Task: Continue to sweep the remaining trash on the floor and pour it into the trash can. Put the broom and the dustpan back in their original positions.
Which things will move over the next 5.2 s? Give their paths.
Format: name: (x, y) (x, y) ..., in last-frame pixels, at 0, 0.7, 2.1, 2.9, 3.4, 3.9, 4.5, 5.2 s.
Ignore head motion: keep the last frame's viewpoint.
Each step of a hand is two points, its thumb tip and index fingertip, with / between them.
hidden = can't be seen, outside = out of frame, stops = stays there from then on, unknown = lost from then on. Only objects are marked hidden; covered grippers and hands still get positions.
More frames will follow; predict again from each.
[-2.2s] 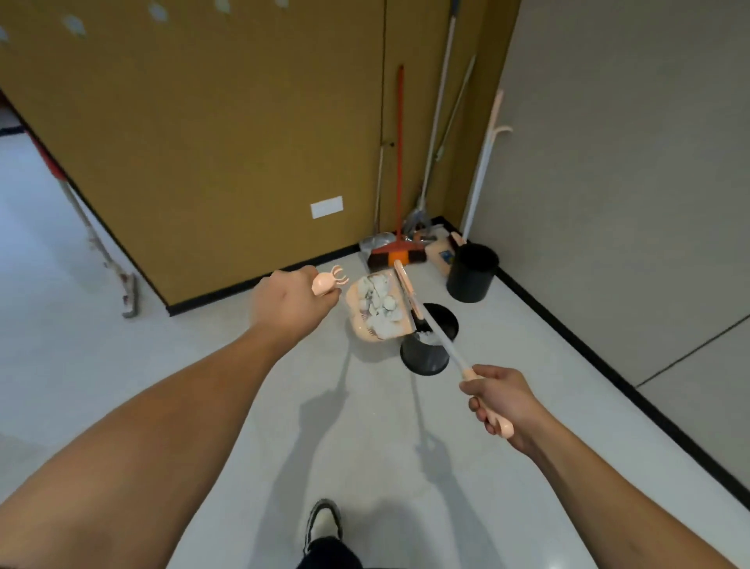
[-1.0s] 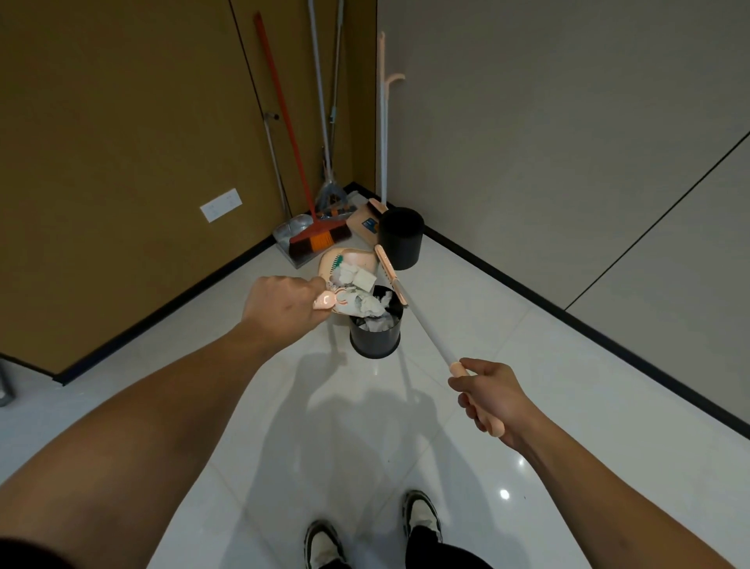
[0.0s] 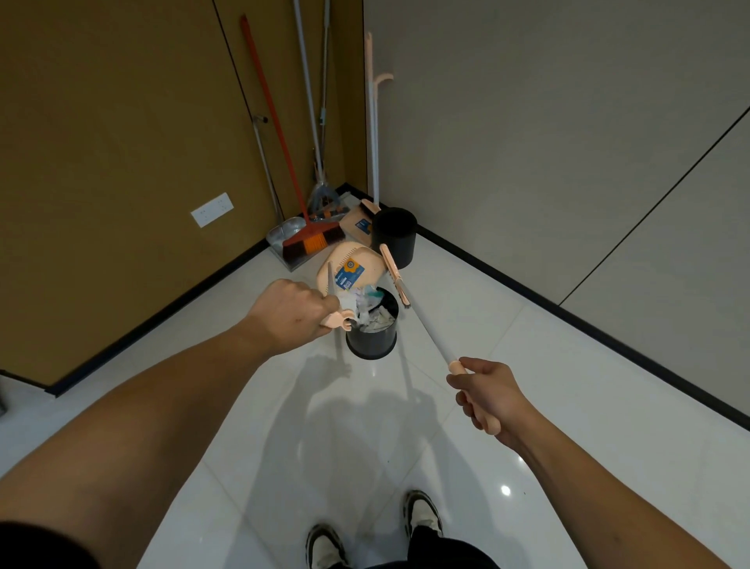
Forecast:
peach long-handled dustpan: (349, 271) (360, 267) (688, 407) (704, 285) (711, 238) (576, 356) stops
peach broom with white shaft: (423, 319) (433, 315) outside outside outside outside (735, 208) hidden
crumpled paper trash: (366, 307) (368, 324) hidden hidden hidden hidden hidden hidden
left hand: (323, 326)/(318, 310) (320, 319)/(316, 301) outside unknown
right hand: (450, 378)/(456, 361) (454, 376)/(463, 359) outside outside outside outside outside outside

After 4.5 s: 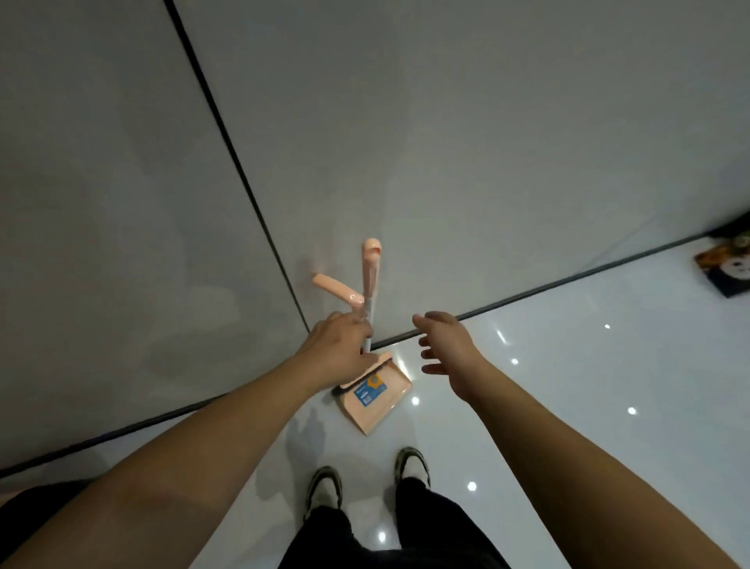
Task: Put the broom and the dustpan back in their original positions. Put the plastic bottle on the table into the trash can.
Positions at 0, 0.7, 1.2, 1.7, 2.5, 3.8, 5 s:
left hand: (379, 355)/(370, 339) outside outside outside outside outside unknown
right hand: (417, 315)/(424, 316) outside outside outside outside outside unknown

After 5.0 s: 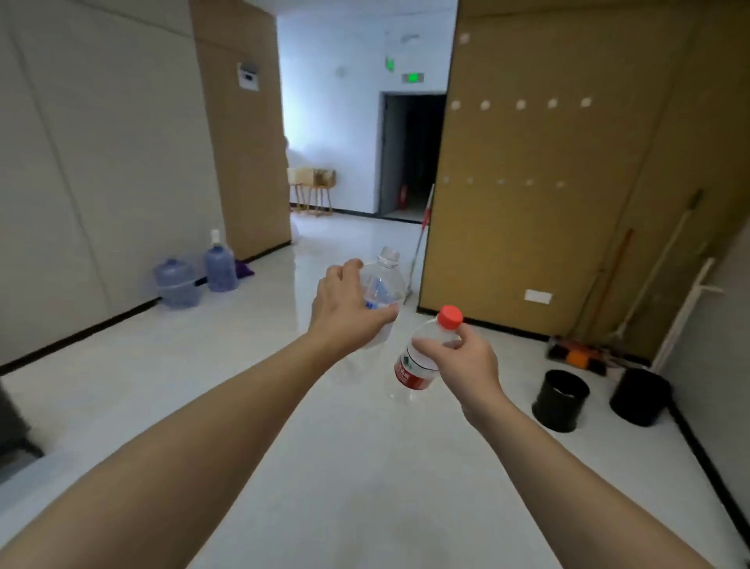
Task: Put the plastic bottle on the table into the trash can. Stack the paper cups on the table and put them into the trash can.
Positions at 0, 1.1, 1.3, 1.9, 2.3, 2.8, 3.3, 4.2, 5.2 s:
plastic bottle with red cap: (422, 355) (632, 297) (631, 298) (610, 323) (596, 330) (600, 322) hidden hidden hidden
capless clear plastic bottle: (380, 293) (601, 269) (598, 271) (582, 306) (582, 315) (591, 317) hidden hidden hidden
left hand: (401, 305)/(362, 260) (615, 267)/(599, 250) (611, 268)/(594, 258) (587, 308)/(577, 301) (588, 319)/(577, 313) (588, 316)/(574, 311) (569, 286)/(553, 277) (588, 418)/(580, 422) outside
right hand: (417, 341)/(429, 334) (631, 285)/(643, 286) (628, 288)/(640, 289) (604, 317)/(614, 323) (597, 327)/(613, 336) (601, 322)/(608, 328) (574, 292)/(569, 290) (579, 414)/(537, 401) outside

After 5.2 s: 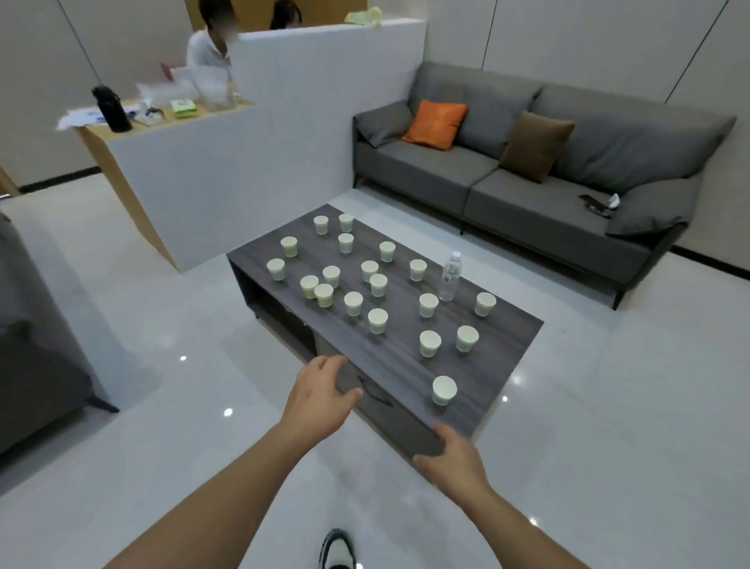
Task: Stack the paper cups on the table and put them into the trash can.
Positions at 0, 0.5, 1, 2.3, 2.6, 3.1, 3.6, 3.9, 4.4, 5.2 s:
white paper cup: (443, 391) (443, 391) (436, 392) (364, 296) (359, 317) (357, 298) (339, 288) (329, 264) (296, 254) (351, 228)
white paper cup: (430, 344) (430, 344) (430, 344) (358, 288) hidden hidden hidden hidden hidden hidden
white paper cup: (377, 320) (377, 320) (377, 320) (356, 290) hidden hidden hidden hidden hidden hidden
white paper cup: (354, 304) (354, 304) (354, 304) (354, 304) (350, 308) (346, 287) hidden hidden hidden hidden
white paper cup: (325, 294) (325, 294) (325, 294) (325, 294) (325, 295) (304, 275) (284, 267) (270, 271) (264, 247) (318, 222)
white paper cup: (309, 286) (309, 286) (309, 286) (309, 286) (309, 286) (309, 286) (292, 259) hidden hidden hidden
white paper cup: (332, 276) (332, 276) (332, 276) (332, 276) (332, 276) (332, 276) (331, 279) (316, 256) hidden hidden
white paper cup: (277, 269) (277, 269) (277, 269) (277, 269) (277, 269) (277, 269) (277, 269) (276, 268) (272, 244) hidden
left hand: (359, 386)/(345, 356) (363, 337)/(357, 324) (364, 331)/(360, 326) (336, 310)/(332, 309) (326, 301)/(326, 290) (307, 270)/(310, 271) (293, 258)/(291, 263) (279, 264)/(275, 266) (273, 243)/(272, 239) (319, 218)/(317, 218)
right hand: (414, 456)/(431, 426) (410, 386)/(424, 385) (423, 383)/(424, 389) (353, 287)/(356, 293) (347, 312)/(352, 314) (343, 287)/(345, 295) (327, 286)/(332, 285) (313, 256)/(318, 261) (291, 249)/(291, 248) (341, 223)/(344, 225)

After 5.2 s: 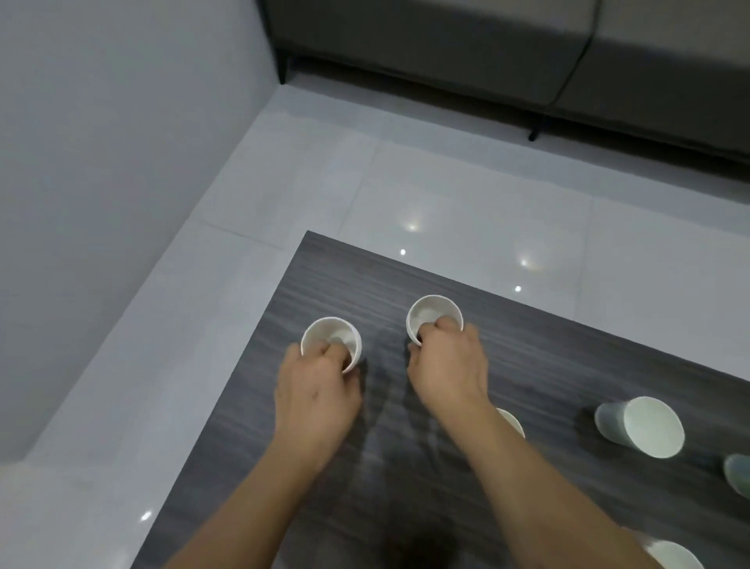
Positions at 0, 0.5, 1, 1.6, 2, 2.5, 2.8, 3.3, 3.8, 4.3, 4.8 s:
white paper cup: (435, 320) (459, 521) outside outside outside outside outside outside outside outside outside
white paper cup: (332, 344) (460, 398) (497, 454) (658, 434) (645, 494) outside outside outside outside outside outside
white paper cup: (641, 426) (641, 426) (641, 426) (647, 446) hidden hidden hidden hidden hidden hidden hidden
white paper cup: (738, 474) (738, 474) (738, 474) (738, 474) outside hidden hidden hidden hidden hidden hidden
white paper cup: (670, 555) (670, 555) (670, 555) outside hidden hidden hidden hidden hidden hidden hidden
left hand: (348, 369)/(340, 372) (461, 438)/(458, 436) (510, 494)/(495, 476) (679, 475)/(648, 458) (631, 532)/(630, 526) outside outside outside outside outside outside
right hand: (421, 341)/(424, 336) (405, 538)/(408, 500) outside outside outside outside outside outside outside outside outside

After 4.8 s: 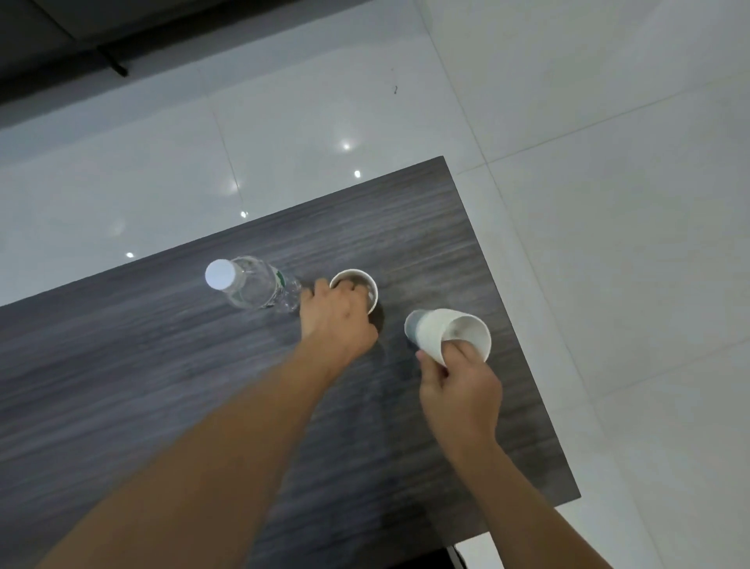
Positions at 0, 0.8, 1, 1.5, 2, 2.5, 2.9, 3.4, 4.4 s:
plastic bottle with white cap and green label: (255, 284) (255, 284) (255, 284) (105, 351) hidden hidden hidden hidden outside
white paper cup: (457, 336) (272, 374) (223, 384) outside hidden hidden hidden hidden outside
left hand: (364, 320)/(358, 301) (299, 415)/(263, 362) (240, 433)/(203, 388) outside unknown
right hand: (425, 353)/(434, 355) (246, 403)/(263, 406) (201, 319)/(276, 265) outside/(4, 333) unknown

